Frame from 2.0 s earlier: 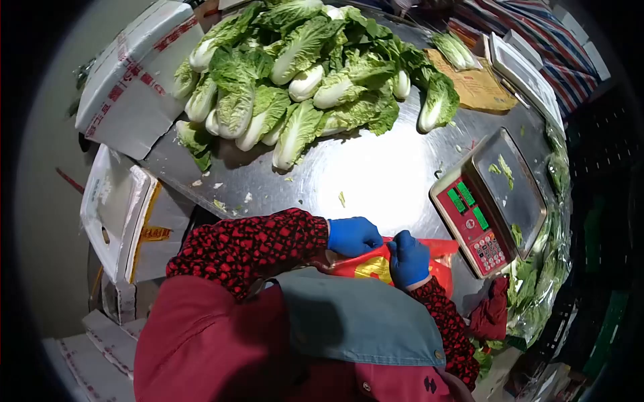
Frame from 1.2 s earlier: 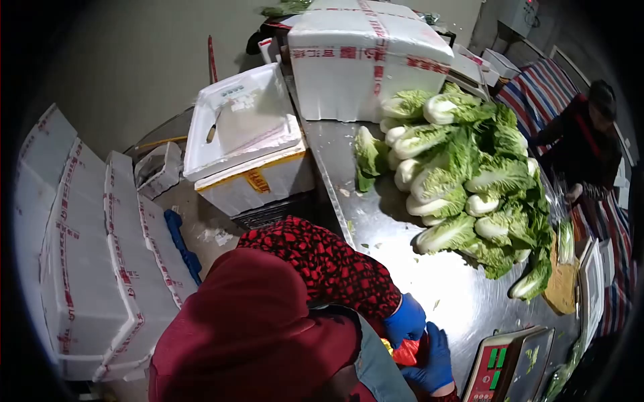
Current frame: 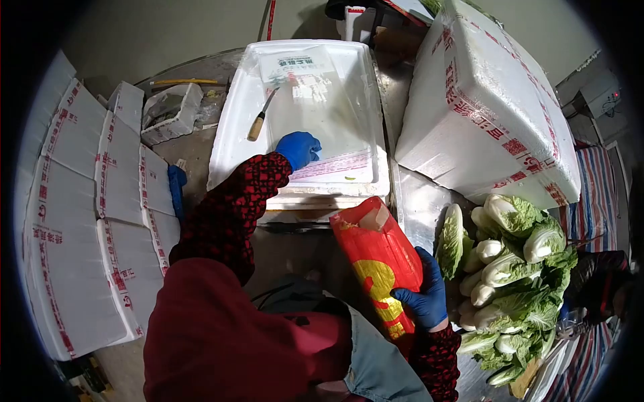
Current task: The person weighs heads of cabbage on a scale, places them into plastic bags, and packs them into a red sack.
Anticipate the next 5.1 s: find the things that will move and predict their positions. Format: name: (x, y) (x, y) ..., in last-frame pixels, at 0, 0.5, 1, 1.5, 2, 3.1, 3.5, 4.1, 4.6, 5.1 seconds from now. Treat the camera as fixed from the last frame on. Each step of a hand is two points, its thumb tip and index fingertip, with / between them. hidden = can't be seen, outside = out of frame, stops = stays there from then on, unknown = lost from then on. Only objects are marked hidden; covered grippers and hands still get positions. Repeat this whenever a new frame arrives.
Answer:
red woven sack sheet: (380, 271) (373, 260) (365, 248) (351, 226) (368, 209) (500, 286) outside outside outside hidden
clear printed plastic bag: (320, 123) (321, 122) (321, 121) (320, 118) (322, 118) (524, 194) (505, 398) outside outside outside
left hand: (316, 153)/(317, 151) (314, 155)/(315, 153) (317, 154)/(317, 150) (317, 149)/(317, 147) (332, 149)/(329, 147) (437, 343)/(457, 305) outside outside outside outside

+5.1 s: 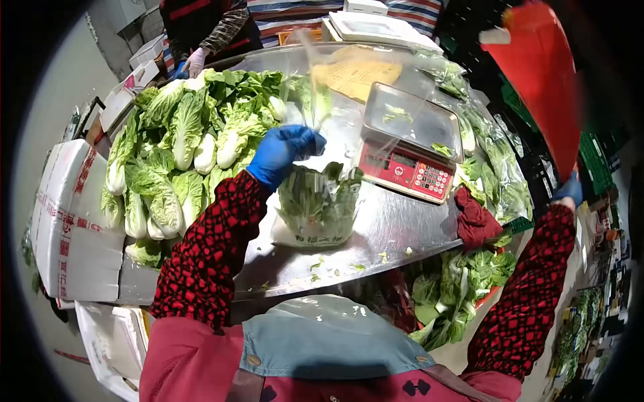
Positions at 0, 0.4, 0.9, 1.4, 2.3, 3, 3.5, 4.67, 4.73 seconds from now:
red woven sack sheet: (541, 85) (479, 157) (482, 161) stops
clear printed plastic bag: (316, 181) (327, 211) (318, 252) (309, 267) (298, 258) (302, 221) (299, 206) (306, 210) (306, 209)
pair of cabbage heads: (318, 199) (312, 177) (305, 203) (305, 203) (305, 203) (301, 202) (300, 196) (304, 202) (302, 203)
left hand: (315, 135)/(322, 144) (321, 218)/(325, 209) (285, 308)/(283, 300) (292, 318)/(293, 323) (250, 305)/(250, 296) (271, 239)/(276, 248) (265, 220)/(274, 245) (290, 174)/(287, 161) (283, 171)/(274, 158)
right hand: (571, 164)/(568, 166) (488, 205)/(489, 203) (386, 285)/(387, 269) (337, 328)/(338, 318) (395, 336)/(394, 321) (346, 234)/(343, 244) (281, 231)/(271, 209) (304, 184)/(315, 176) (306, 185)/(313, 176)

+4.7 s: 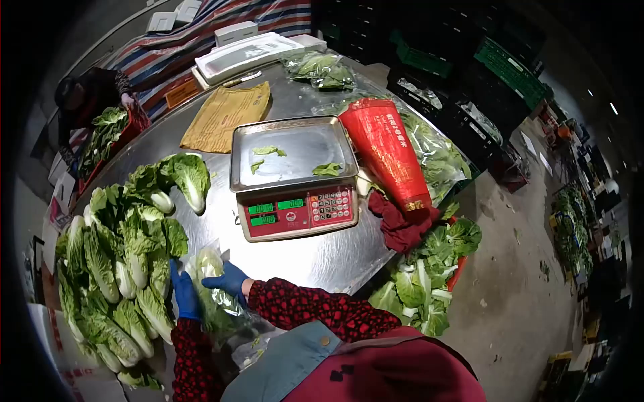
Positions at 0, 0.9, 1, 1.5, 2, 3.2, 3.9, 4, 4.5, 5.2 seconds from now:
slender cabbage head: (154, 315) (154, 315) (154, 315) (158, 317) (201, 241) (318, 140) stops
large cabbage head: (138, 255) (138, 255) (138, 255) (138, 255) (138, 255) (181, 261) (167, 276) (163, 275) (230, 147) (280, 136)
narrow torn cabbage leaf: hidden hidden hidden hidden hidden hidden (203, 229) (215, 237) (471, 224) hidden
left hand: (184, 272)/(175, 261) (225, 277)/(228, 273) (208, 291)/(206, 286) (167, 326)/(166, 323) (205, 313)/(187, 287) (200, 293)/(201, 277) (158, 300)/(175, 271) (147, 305)/(168, 268) (232, 161)/(232, 153) (268, 277)/(264, 241)
right hand: (203, 284)/(211, 265) (452, 120)/(438, 121) (434, 123)/(425, 126) (374, 137)/(375, 125) (217, 299)/(216, 252) (208, 293)/(202, 262) (214, 282)/(200, 264) (231, 265)/(215, 248) (452, 216)/(455, 215) (432, 184)/(429, 182)

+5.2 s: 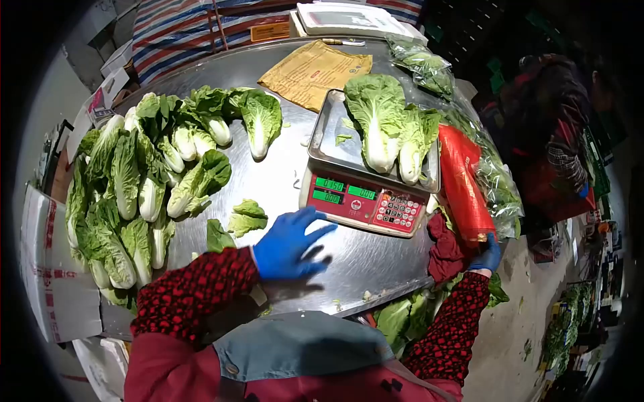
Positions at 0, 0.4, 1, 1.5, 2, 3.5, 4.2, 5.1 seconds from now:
red woven sack sheet: (464, 183) (574, 238) (231, 230) (258, 245) (198, 254) stops
slender cabbage head: (417, 144) (417, 144) (417, 144) (417, 144) (417, 144) (417, 144) (417, 144) (318, 169)
large cabbage head: (377, 121) (377, 121) (377, 121) (377, 121) (377, 121) (375, 122) (374, 131) (259, 165)
left hand: (321, 265)/(332, 227) (248, 271)/(254, 241) (151, 185)/(156, 180) (273, 170)/(282, 152) (368, 137)/(359, 119) (384, 162)/(383, 145) (341, 113)/(330, 103) (272, 232)/(231, 185)
right hand: (493, 234)/(490, 230) (550, 201)/(562, 200) (265, 294)/(264, 289) (280, 287)/(279, 268) (325, 301)/(330, 291) (397, 174)/(399, 164) (469, 201)/(468, 192) (302, 231)/(327, 191)

